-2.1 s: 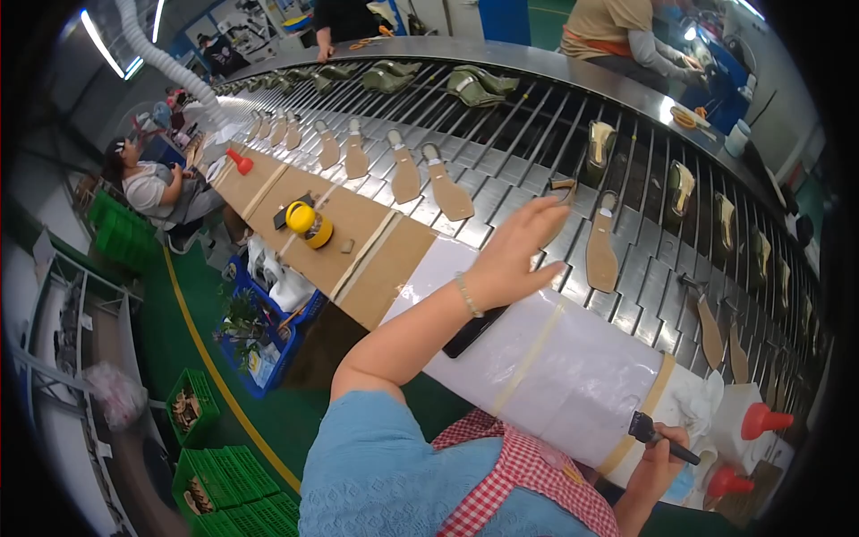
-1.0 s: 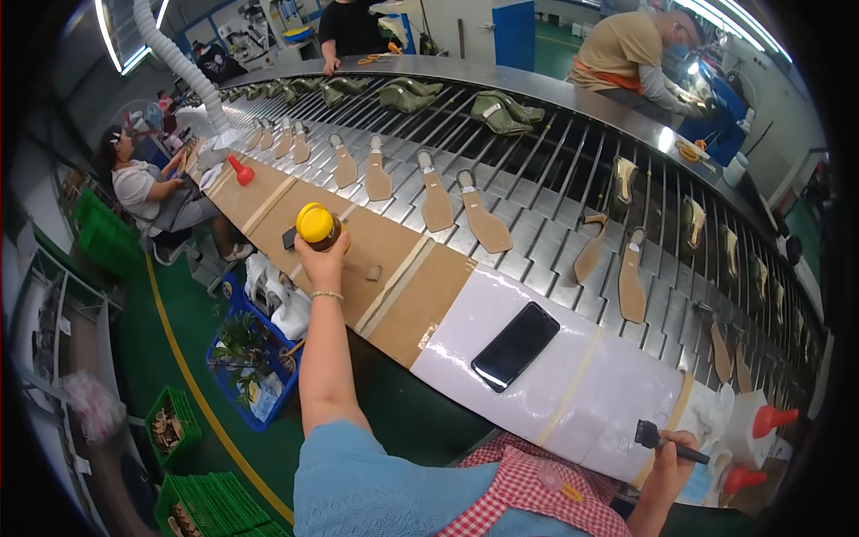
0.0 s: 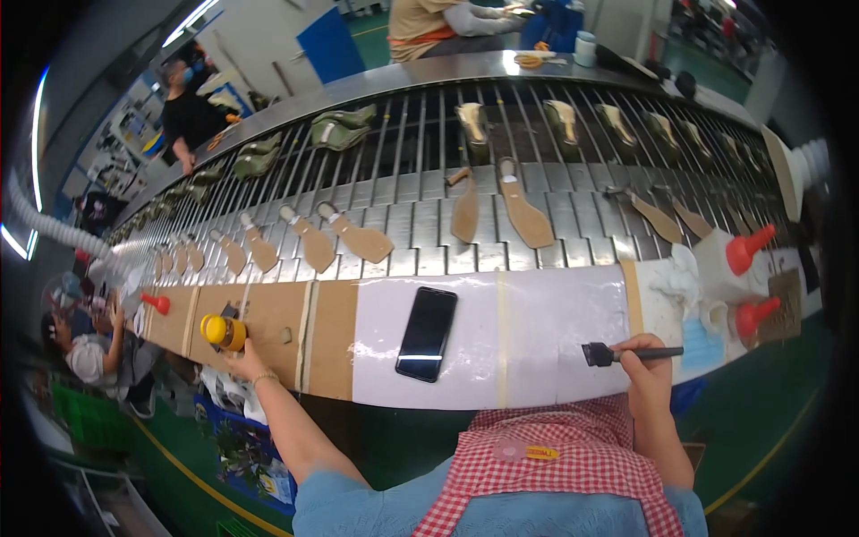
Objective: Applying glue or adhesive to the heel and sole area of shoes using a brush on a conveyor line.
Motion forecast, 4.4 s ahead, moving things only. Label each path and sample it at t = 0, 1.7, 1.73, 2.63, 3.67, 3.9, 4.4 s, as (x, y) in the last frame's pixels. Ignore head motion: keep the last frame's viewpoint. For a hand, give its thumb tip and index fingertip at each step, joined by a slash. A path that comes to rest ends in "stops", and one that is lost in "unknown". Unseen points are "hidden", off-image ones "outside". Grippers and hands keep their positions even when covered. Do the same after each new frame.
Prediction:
black glue brush: (629, 354) (608, 351) (608, 350) (610, 348) (634, 339) (631, 323) (733, 323)
metallic shoe on green last: hidden hidden hidden hidden (412, 161) (405, 172) (470, 232)
left hand: (248, 338)/(221, 351) (482, 259)/(462, 244) (479, 259)/(459, 246) (477, 250)/(457, 244) (398, 193)/(372, 174) (397, 195)/(371, 173) (421, 163)/(435, 163)
right hand: (623, 355)/(627, 344) (603, 358)/(604, 349) (601, 357)/(603, 348) (603, 359)/(604, 350) (626, 341)/(630, 330) (627, 328)/(629, 319) (724, 323)/(730, 318)

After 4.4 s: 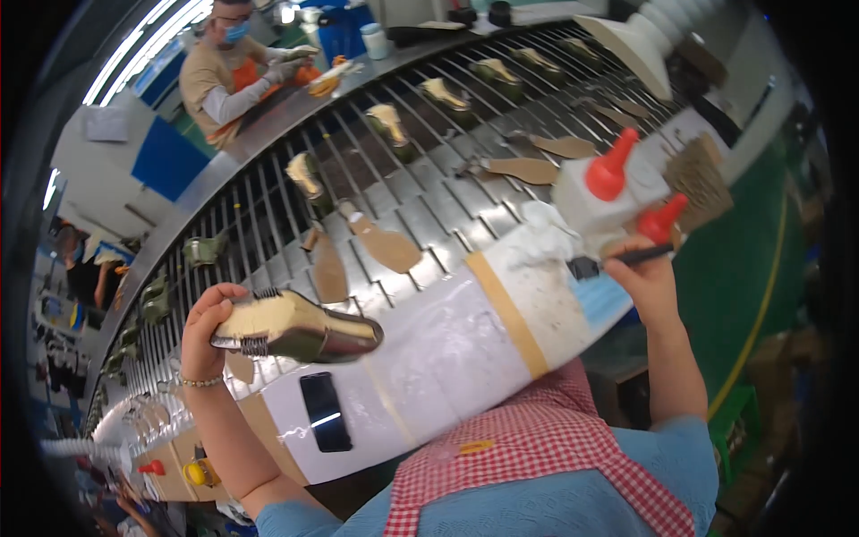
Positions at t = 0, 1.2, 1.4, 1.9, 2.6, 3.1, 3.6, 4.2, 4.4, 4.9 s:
black glue brush: (619, 260) (638, 258) (631, 260) (649, 295) (561, 428) (554, 435) (552, 389) (557, 407) (554, 431) (624, 267)
metallic shoe on green last: (298, 329) (418, 360) (444, 383) (495, 402) (491, 409) (476, 412) (480, 411) (488, 420) (482, 421) (448, 418)
left hand: (230, 303)/(244, 291) (456, 359)/(413, 330) (487, 393)/(437, 340) (506, 395)/(473, 360) (515, 410)/(473, 377) (493, 400)/(454, 369) (479, 449)/(488, 395) (488, 460)/(498, 413) (485, 459)/(498, 414) (441, 448)/(449, 406)
right hand: (606, 267)/(613, 256) (637, 255)/(635, 253) (638, 251)/(631, 261) (658, 299)/(650, 287) (540, 438)/(546, 424) (541, 448)/(546, 428) (543, 394)/(543, 377) (531, 420)/(539, 407) (530, 440)/(537, 427) (614, 275)/(622, 267)

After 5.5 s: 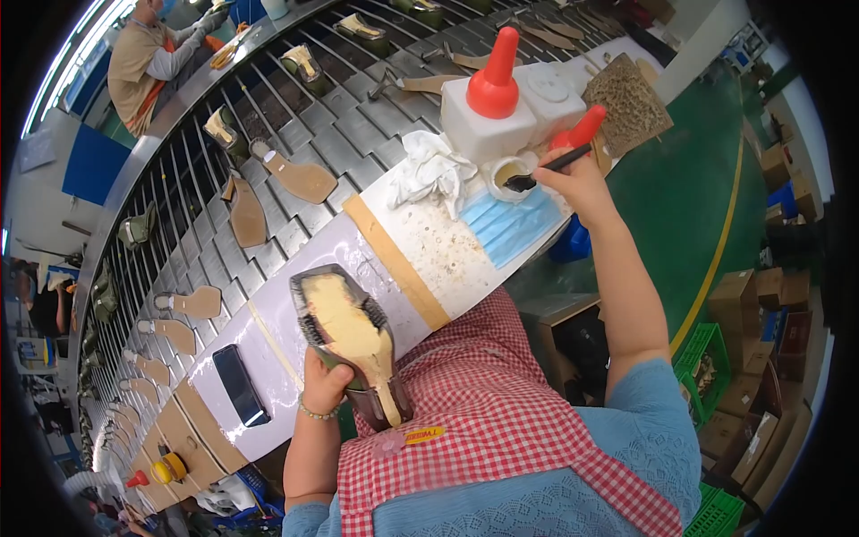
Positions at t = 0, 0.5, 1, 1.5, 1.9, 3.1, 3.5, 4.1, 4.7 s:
black glue brush: (548, 168) (549, 174) (467, 349) (470, 389) (472, 383) (421, 317) (410, 338) (414, 307) (373, 256)
metallic shoe on green last: (352, 342) (353, 332) (382, 335) hidden hidden (355, 380) (354, 384) (288, 339) (159, 181)
left hand: (345, 370)/(351, 321) (321, 335)/(346, 305) (356, 323)/(376, 300) unknown
right hand: (537, 173)/(540, 167) (565, 168)/(555, 173) (456, 372)/(451, 352) (452, 407)/(453, 391) (447, 402)/(448, 384) (403, 330)/(401, 316) (390, 354)/(392, 343) (398, 319)/(398, 302) (362, 265)/(366, 251)

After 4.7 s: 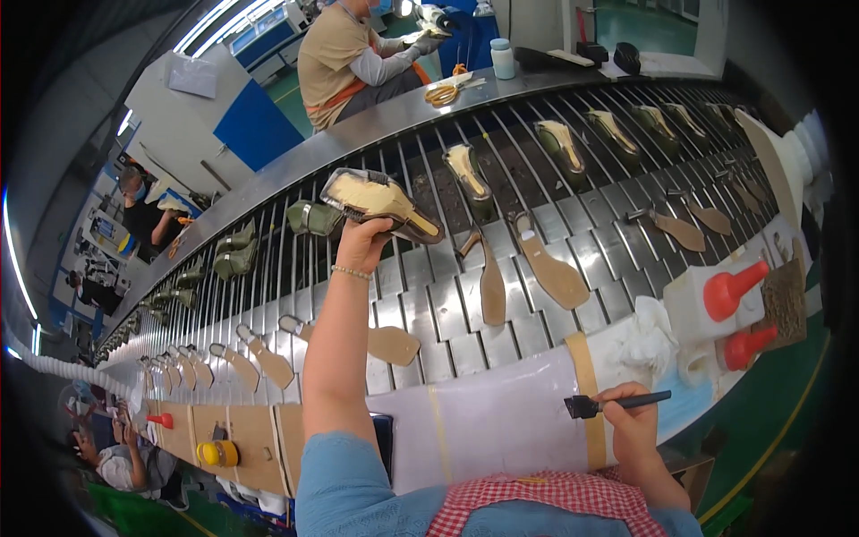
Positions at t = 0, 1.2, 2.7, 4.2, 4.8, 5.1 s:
black glue brush: (616, 403) (620, 380) (711, 379) (607, 529) (635, 492) (605, 523)
metallic shoe on green last: (383, 205) (427, 203) stops
metallic shoe on green last: (314, 217) (331, 239) (483, 441) (552, 507) (512, 510) (538, 525)
left hand: (385, 222)/(378, 196) (327, 276)/(326, 266) (488, 458)/(474, 405) (538, 482)/(531, 469) (464, 507)/(530, 443) outside/(543, 478)
right hand: (605, 407)/(611, 395) (610, 385)/(618, 372) (712, 376)/(711, 371) outside/(590, 532) (655, 488)/(640, 482) (584, 527)/(594, 513)

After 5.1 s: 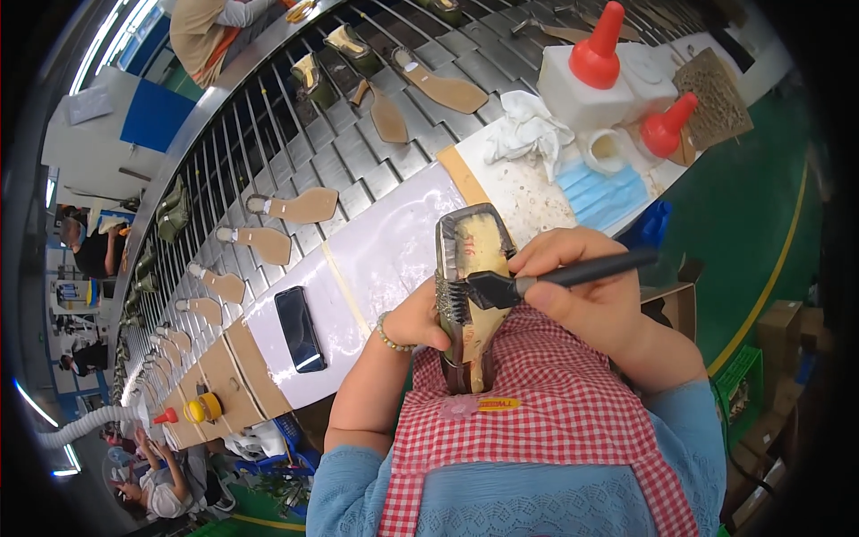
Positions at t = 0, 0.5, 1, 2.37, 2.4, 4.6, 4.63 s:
black glue brush: (560, 277) (556, 290) (552, 333) (633, 161) (636, 161) (525, 382) (525, 385)
metallic shoe on green last: (471, 295) (475, 301) (476, 307) (407, 300) (408, 299) (464, 317) (464, 317)
left hand: (441, 347)/(489, 274) (443, 355)/(493, 283) (443, 361)/(493, 289) (352, 313)/(427, 267) (351, 313)/(426, 267) (420, 293)/(485, 285) (420, 292)/(486, 285)
right hand: (533, 287)/(536, 264) (524, 307)/(530, 286) (519, 342)/(528, 327) (622, 166)/(625, 158) (625, 165)/(628, 158) (501, 391)/(503, 375) (502, 395)/(503, 379)

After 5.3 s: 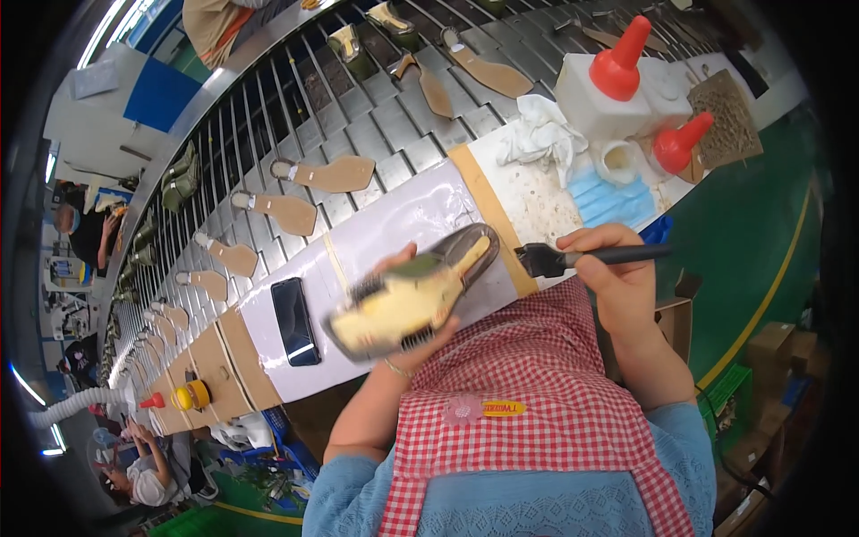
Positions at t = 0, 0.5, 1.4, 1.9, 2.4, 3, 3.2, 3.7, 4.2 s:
black glue brush: (591, 256) (522, 279) (529, 281) (521, 278) (570, 234) (570, 178) (560, 169) (544, 169) (555, 216)
metallic shoe on green last: (411, 295) (425, 319) (425, 325) (425, 315) (351, 268) (255, 84) (285, 66) (316, 66) (316, 66)
left hand: (459, 317)/(404, 254) (414, 311)/(435, 286) (464, 353)/(415, 293) (468, 349)/(406, 283) (289, 242)/(340, 212) (245, 85)/(242, 74) (279, 65)/(274, 56) (266, 71)/(271, 81) (333, 214)/(316, 193)
right hand: (578, 266)/(582, 245) (506, 287)/(508, 274) (503, 291)/(510, 278) (503, 291)/(506, 280) (554, 241)/(556, 227) (562, 187)/(564, 175) (553, 174)/(555, 161) (540, 173)/(542, 165) (548, 215)/(548, 209)

